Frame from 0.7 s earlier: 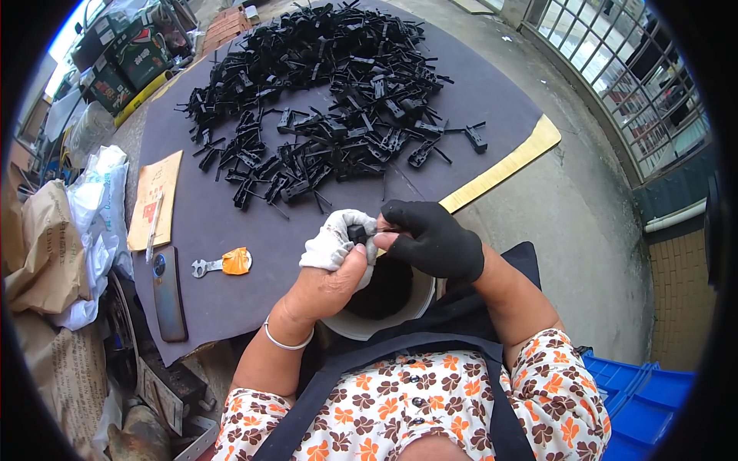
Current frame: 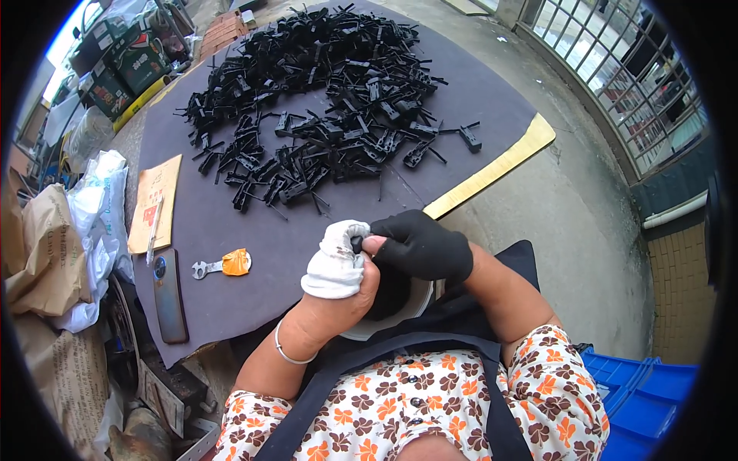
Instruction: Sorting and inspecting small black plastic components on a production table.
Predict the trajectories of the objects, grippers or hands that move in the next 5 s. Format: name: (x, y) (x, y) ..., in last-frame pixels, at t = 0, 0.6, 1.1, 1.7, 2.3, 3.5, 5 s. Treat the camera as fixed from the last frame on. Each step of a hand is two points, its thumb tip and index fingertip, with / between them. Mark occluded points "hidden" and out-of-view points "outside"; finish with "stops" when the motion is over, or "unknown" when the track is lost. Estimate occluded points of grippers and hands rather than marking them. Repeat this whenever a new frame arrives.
black plastic part with thin stems: (416, 153) (423, 176) (417, 183) (371, 245) (361, 218) (347, 217) hidden
black plastic part with thin stems: (423, 130) (423, 130) (423, 130) (423, 130) (423, 130) (423, 130) (388, 201)
left hand: (362, 257)/(364, 232) (351, 233)/(356, 214) (354, 224)/(359, 205) (367, 230)/(373, 221) (363, 226)/(358, 209) (351, 224)/(348, 192) (377, 220)/(376, 200)
right hand: (370, 239)/(371, 239) (417, 180)/(424, 166) (412, 188)/(417, 173) (374, 222)/(370, 225) (359, 247)/(366, 232) (386, 234)/(386, 227) (401, 208)/(402, 204)

